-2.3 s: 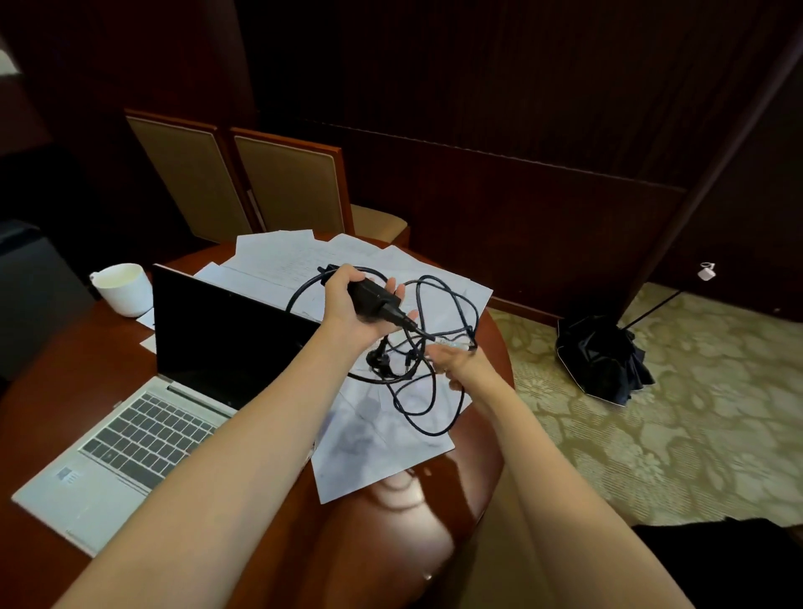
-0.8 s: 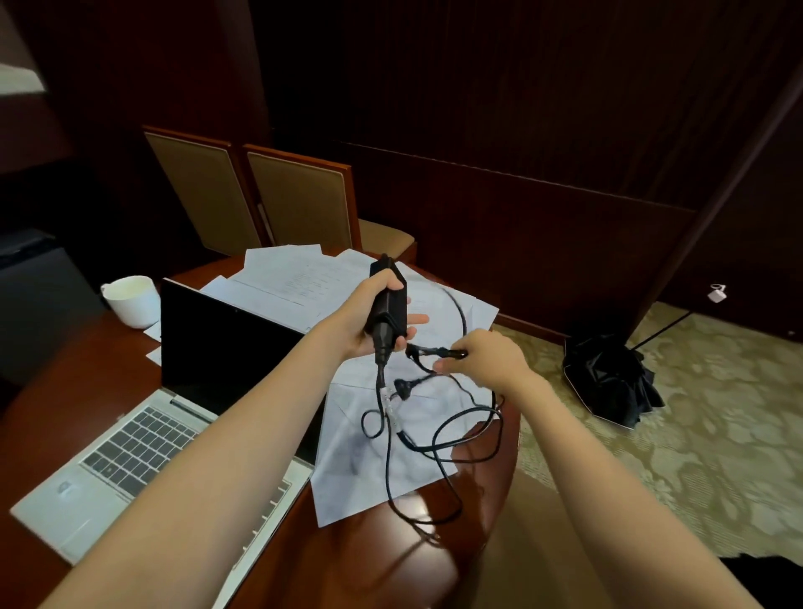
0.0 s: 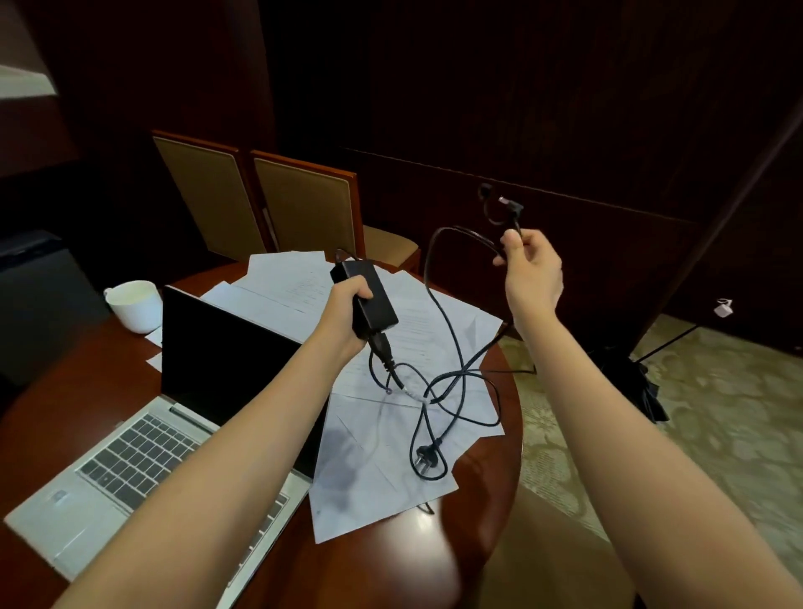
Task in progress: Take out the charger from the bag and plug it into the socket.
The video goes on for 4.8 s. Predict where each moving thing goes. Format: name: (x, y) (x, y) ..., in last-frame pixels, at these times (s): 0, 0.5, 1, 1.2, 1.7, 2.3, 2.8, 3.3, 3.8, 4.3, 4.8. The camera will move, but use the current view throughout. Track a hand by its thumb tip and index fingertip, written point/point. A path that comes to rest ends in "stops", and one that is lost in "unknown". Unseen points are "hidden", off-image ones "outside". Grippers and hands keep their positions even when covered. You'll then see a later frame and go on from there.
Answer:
black laptop charger with cables: (368, 298) (363, 279) (377, 255) (382, 280) (370, 340) (364, 381) (356, 387) (356, 390) (351, 394) (359, 392) (359, 392)
left hand: (374, 297)/(377, 280) (378, 267)/(363, 261) (392, 229)/(357, 234) (398, 259)/(373, 260) (401, 357)/(408, 360) (367, 426)/(380, 430) (324, 497)/(336, 489) (293, 533)/(302, 523) (316, 544)/(300, 530) (285, 525)/(288, 512) (280, 526)/(273, 484)
right hand: (513, 228)/(502, 237) (492, 262)/(486, 272) (453, 295)/(439, 286) (418, 333)/(422, 354) (414, 362)/(412, 382) (399, 408)/(400, 393) (319, 556)/(319, 551) (318, 516)/(312, 518) (312, 535)/(306, 526) (322, 503)/(323, 513) (323, 499)/(315, 503)

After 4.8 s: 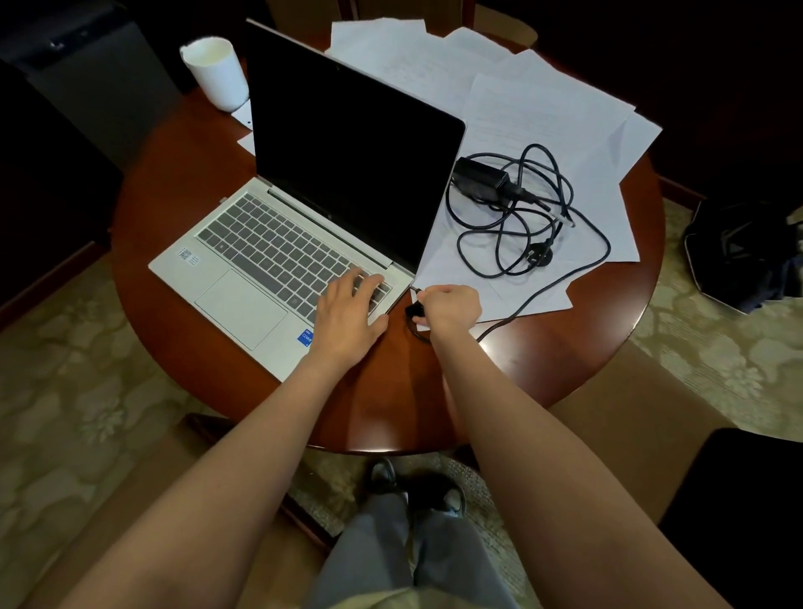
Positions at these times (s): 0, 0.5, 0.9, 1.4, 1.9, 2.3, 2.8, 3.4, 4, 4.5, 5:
black laptop charger with cables: (482, 182) (479, 181) (478, 182) (479, 180) (484, 181) (539, 92) outside outside outside outside outside
left hand: (386, 310)/(378, 272) (393, 303)/(393, 269) (391, 305)/(395, 271) (402, 281)/(413, 255) (455, 205)/(474, 197) (491, 214)/(492, 197) (579, 106)/(588, 108) outside (596, 20)/(537, 63) (597, 4)/(579, 23) outside
right hand: (427, 294)/(422, 295) (421, 292)/(418, 292) (421, 293)/(423, 296) (469, 261)/(461, 266) (499, 212)/(522, 189) (554, 133)/(554, 159) (674, 24)/(658, 48) (671, 30)/(646, 52) outside (578, 22)/(564, 56) (507, 185)/(512, 189)

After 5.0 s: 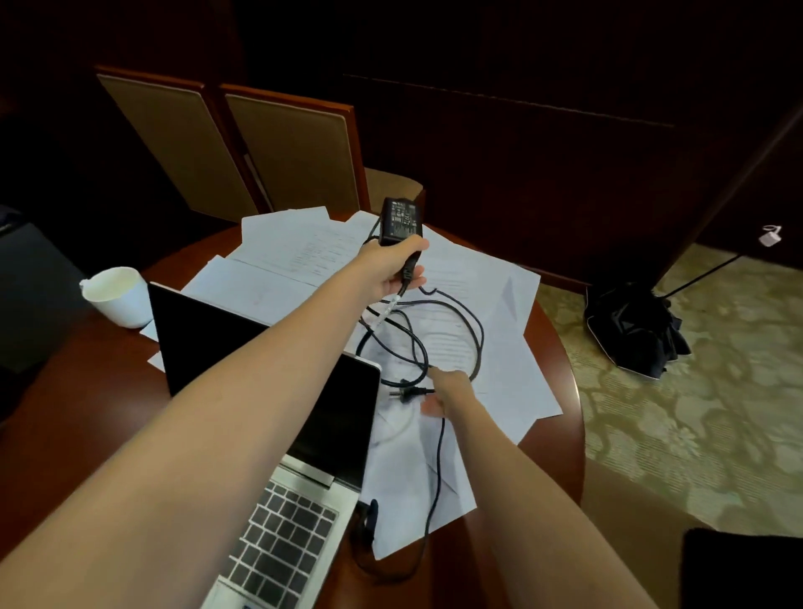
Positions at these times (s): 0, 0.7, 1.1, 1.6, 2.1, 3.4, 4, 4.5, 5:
black laptop charger with cables: (400, 226) (351, 209) (279, 166) (59, 99) (7, 73) (329, 143) (179, 83) outside (19, 35)
left hand: (429, 243)/(418, 250) (355, 240)/(337, 231) (275, 204)/(254, 153) (88, 151)/(67, 104) (42, 128)/(32, 97) (357, 197)/(343, 162) (227, 156)/(225, 116) (104, 157)/(143, 152) (159, 204)/(156, 213)
right hand: (428, 370)/(433, 379) (455, 258)/(443, 252) (402, 196)/(388, 186) (251, 155)/(229, 142) (28, 262)/(115, 178) (370, 352)/(362, 326) (162, 195)/(175, 157) (28, 124)/outside (17, 158)/outside

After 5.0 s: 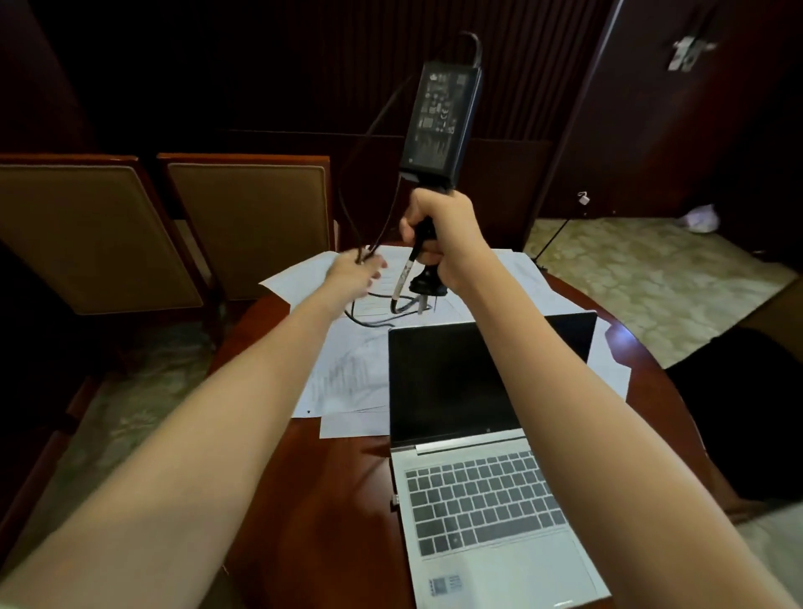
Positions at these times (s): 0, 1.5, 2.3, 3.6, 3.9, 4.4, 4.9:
black laptop charger with cables: (440, 124) (235, 255) outside outside outside outside outside
left hand: (379, 257)/(387, 264) outside outside outside outside outside outside
right hand: (411, 224)/(420, 216) (199, 340)/(175, 295) outside outside outside outside outside

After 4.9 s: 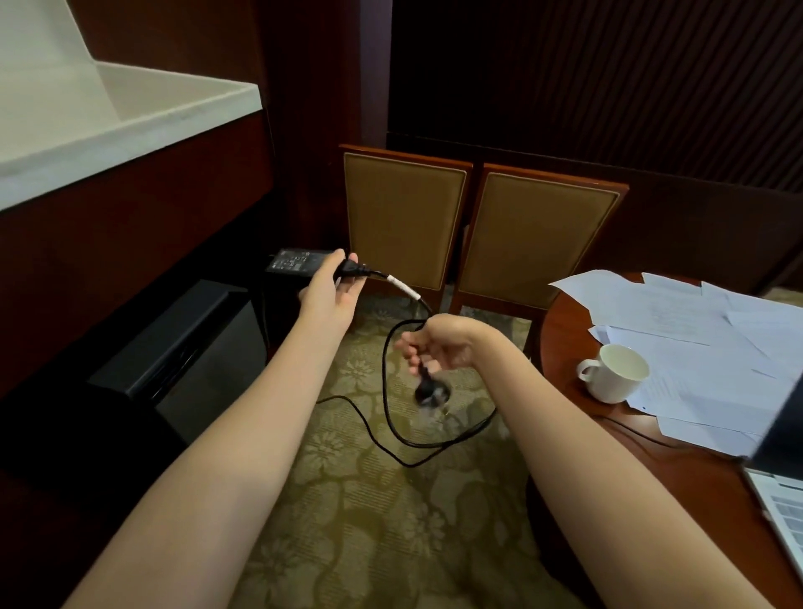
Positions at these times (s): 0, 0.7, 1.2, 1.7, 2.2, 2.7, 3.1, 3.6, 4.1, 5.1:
black laptop charger with cables: (302, 265) (285, 292) (312, 297) (296, 304) (254, 353) (281, 364) (265, 381) (329, 460) (368, 456) (393, 450)
left hand: (345, 253)/(334, 257) (331, 280)/(320, 287) (302, 269)/(333, 299) (272, 261)/(280, 267) (289, 292)/(288, 302) (299, 292)/(291, 292) (248, 315)/(248, 316) (370, 367)/(369, 381) (415, 386)/(414, 390) (426, 342)/(441, 365)
right hand: (404, 340)/(399, 350) (364, 324)/(362, 315) (304, 256)/(315, 274) (299, 258)/(292, 265) (275, 271)/(279, 293) (363, 294)/(357, 312) (384, 321)/(398, 314) (414, 305)/(426, 304) (469, 331)/(466, 318) (501, 437)/(493, 392)

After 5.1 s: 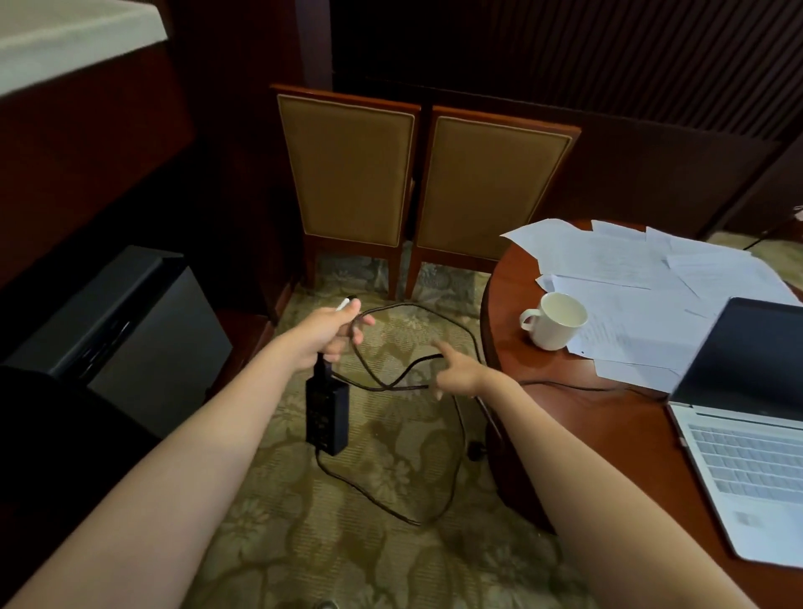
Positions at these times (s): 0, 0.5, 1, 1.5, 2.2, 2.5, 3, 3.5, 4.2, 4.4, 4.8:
black laptop charger with cables: (327, 413) (298, 373) (320, 318) (347, 308) (317, 410) (282, 410) (183, 361) (149, 301) (44, 108) outside outside
left hand: (357, 300)/(373, 324) (238, 267)/(265, 268) (207, 303)/(228, 287) (239, 284)/(258, 265) (336, 325)/(335, 349) (278, 284)/(286, 342) (150, 200)/(132, 237) (74, 120)/(54, 147) outside outside outside
right hand: (437, 391)/(433, 348) (412, 397)/(409, 385) (435, 418)/(438, 409) (461, 443)/(461, 437) (351, 303)/(343, 309) (310, 244)/(300, 253) (288, 261)/(290, 251) (99, 199)/(108, 220) outside outside outside

